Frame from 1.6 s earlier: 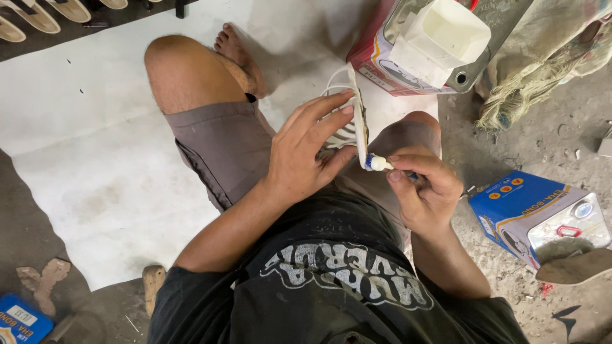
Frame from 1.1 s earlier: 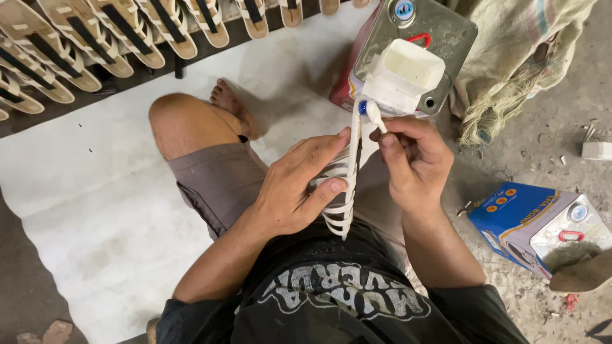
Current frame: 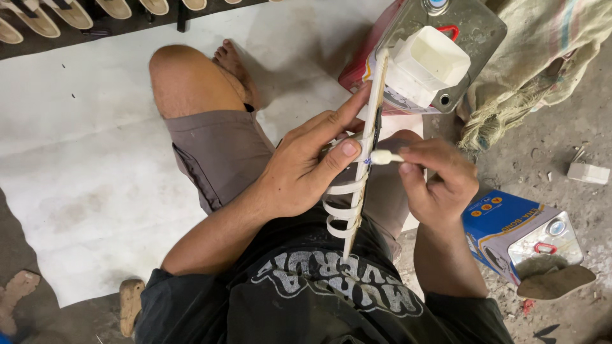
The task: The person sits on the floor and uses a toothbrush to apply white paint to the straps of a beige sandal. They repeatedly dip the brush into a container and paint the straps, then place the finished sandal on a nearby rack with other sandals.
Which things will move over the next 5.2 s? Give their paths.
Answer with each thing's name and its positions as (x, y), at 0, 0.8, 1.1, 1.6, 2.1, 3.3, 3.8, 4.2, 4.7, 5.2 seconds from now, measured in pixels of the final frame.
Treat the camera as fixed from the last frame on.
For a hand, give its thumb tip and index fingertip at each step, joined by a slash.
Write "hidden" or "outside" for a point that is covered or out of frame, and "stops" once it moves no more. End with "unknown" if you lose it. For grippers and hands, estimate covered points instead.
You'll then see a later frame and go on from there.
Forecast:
white and blue toothbrush: (402, 159) (446, 109) (456, 69) (465, 78) (385, 160) (389, 183) (386, 181) (451, 139) (401, 76) outside
beige sandal with white straps: (363, 158) (299, 170) (293, 214) (277, 192) (345, 140) (343, 136) (342, 136) (334, 115) (281, 163) outside
left hand: (354, 143)/(361, 85) (309, 106)/(324, 76) (316, 133)/(342, 144) (311, 125)/(312, 97) (331, 143)/(330, 96) (334, 143)/(326, 96) (333, 140)/(327, 95) (304, 134)/(320, 88) (335, 170)/(299, 97) (238, 170)/(173, 147)
right hand: (405, 158)/(408, 154) (441, 120)/(443, 109) (456, 79)/(453, 67) (467, 85)/(469, 73) (387, 162)/(387, 153) (391, 181)/(391, 176) (388, 181)/(389, 175) (427, 155)/(415, 156) (444, 102)/(402, 76) (304, 33)/(292, 24)

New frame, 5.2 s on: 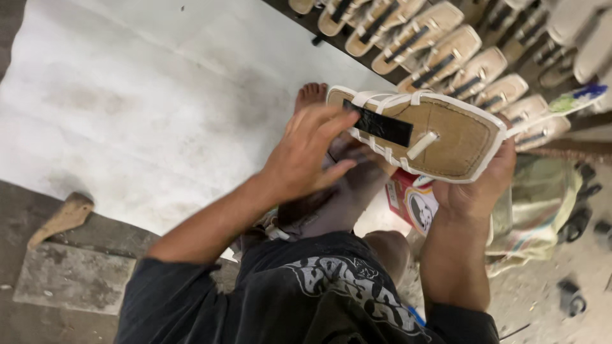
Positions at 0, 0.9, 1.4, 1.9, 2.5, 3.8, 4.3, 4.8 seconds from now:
white and blue toothbrush: (540, 117) (438, 131) (429, 131) (410, 161) (402, 170) (383, 172) (359, 180) (361, 194)
beige sandal with white straps: (416, 134) hidden hidden hidden outside stops
beige sandal with white straps: hidden hidden hidden hidden (417, 16) (387, 130) (375, 123) (402, 97)
right hand: (488, 128)/(484, 114) (410, 128)/(411, 133) (404, 135)/(407, 135) (387, 161)/(396, 163) (369, 167)/(390, 169) (350, 185)/(365, 187) (327, 194)/(343, 192) (337, 212)/(349, 210)

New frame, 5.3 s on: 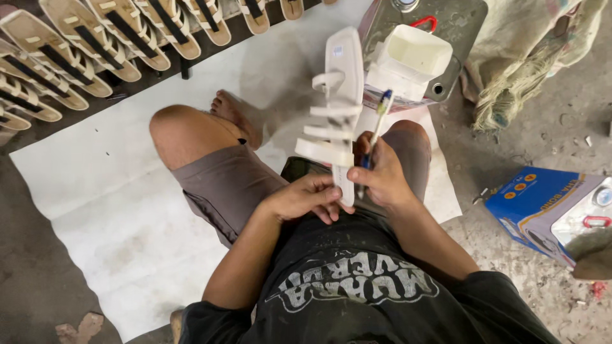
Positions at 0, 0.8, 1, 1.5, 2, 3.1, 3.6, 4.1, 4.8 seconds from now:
white and blue toothbrush: (375, 139) (443, 91) (443, 59) (451, 85) (354, 167) (360, 178) (358, 174) (360, 174) (358, 150)
beige sandal with white straps: (340, 115) (303, 161) (310, 164) (296, 148) (320, 149) (321, 163) (320, 173) (325, 169) (315, 192)
left hand: (337, 192)/(348, 194) (301, 168)/(288, 138) (311, 175)/(292, 140) (325, 179)/(274, 131) (339, 193)/(320, 171) (339, 204)/(314, 166) (339, 213)/(305, 154) (339, 215)/(310, 138) (294, 173)/(306, 117)
right hand: (352, 172)/(355, 148) (442, 102)/(451, 94) (449, 67)/(449, 54) (459, 90)/(464, 84) (359, 175)/(360, 164) (364, 181)/(367, 171) (363, 179)/(366, 166) (363, 173)/(366, 166) (359, 151)/(365, 143)

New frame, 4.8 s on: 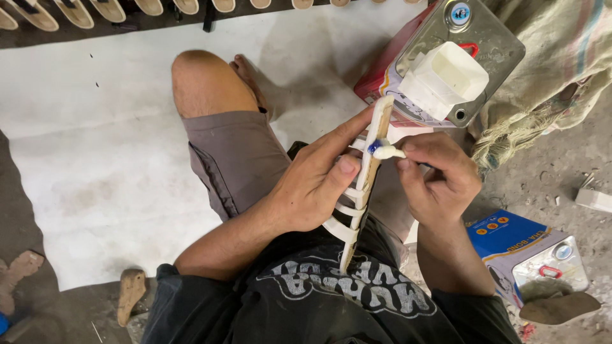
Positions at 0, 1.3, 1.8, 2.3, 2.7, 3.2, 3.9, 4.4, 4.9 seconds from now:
white and blue toothbrush: (402, 154) (401, 178) (393, 149) (464, 79) (462, 119) (395, 165) (400, 182) (402, 183) (385, 219)
beige sandal with white straps: (363, 186) (354, 187) (342, 197) (333, 191) (332, 168) (365, 186) (356, 166) (367, 190) (336, 158)
left hand: (354, 162)/(367, 108) (337, 144)/(360, 107) (317, 138)/(356, 136) (322, 173)/(342, 146) (317, 149)/(319, 118) (357, 183)/(354, 121) (350, 173)/(332, 108) (358, 192)/(354, 127) (315, 161)/(305, 105)
right hand: (401, 155)/(412, 149) (408, 177)/(418, 171) (403, 156)/(406, 146) (470, 84)/(470, 81) (472, 125)/(473, 119) (400, 166)/(404, 159) (406, 183)/(412, 176) (408, 181)/(415, 176) (392, 213)/(397, 204)

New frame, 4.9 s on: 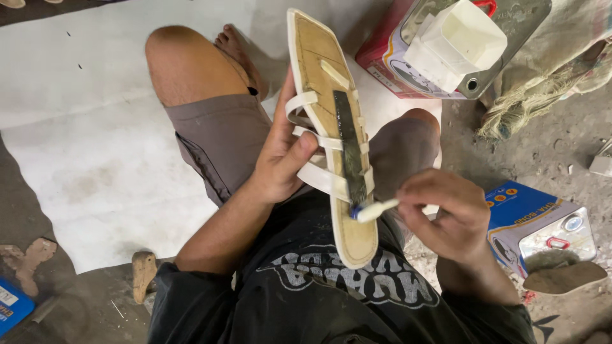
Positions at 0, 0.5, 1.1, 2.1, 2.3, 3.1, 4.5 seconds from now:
white and blue toothbrush: (390, 204) (499, 33) (456, 98) (404, 171) (403, 155) (418, 195) (481, 94)
beige sandal with white straps: (335, 139) (362, 198) (335, 113) (350, 111) (355, 115) (333, 100) (354, 93)
left hand: (310, 145)/(298, 76) (323, 236)/(355, 146) (336, 152)/(294, 64) (358, 163)/(297, 63) (359, 168)/(302, 71) (333, 129)/(278, 62) (357, 131)/(339, 115)
right hand: (398, 197)/(404, 188) (507, 45)/(507, 33) (467, 109)/(467, 101) (413, 170)/(416, 164) (414, 158)/(417, 150) (409, 199)/(417, 176) (491, 99)/(490, 86)

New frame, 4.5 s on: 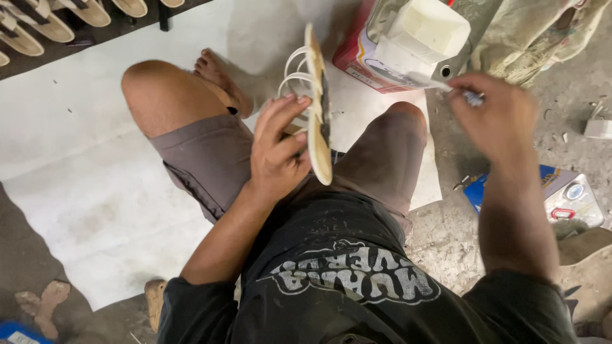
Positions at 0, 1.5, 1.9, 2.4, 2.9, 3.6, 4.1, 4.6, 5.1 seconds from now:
white and blue toothbrush: (445, 87) (380, 124) (373, 108) (374, 125) (377, 124) (370, 169) (366, 170) (369, 161) (445, 14)
beige sandal with white straps: (316, 105) (332, 132) (329, 147) (322, 156) (323, 155) (317, 140) (310, 131) (313, 132) (320, 165)
left hand: (327, 139)/(303, 129) (336, 167)/(320, 110) (326, 161)/(322, 96) (316, 146)/(310, 82) (313, 143)/(311, 78) (305, 133)/(295, 76) (299, 132)/(289, 76) (301, 125)/(288, 76) (280, 134)/(314, 119)
right hand: (455, 90)/(452, 79) (387, 134)/(392, 121) (376, 116)/(381, 104) (376, 128)/(380, 120) (386, 126)/(388, 118) (374, 163)/(377, 158) (369, 164)/(373, 157) (377, 158)/(379, 152) (464, 27)/(456, 17)

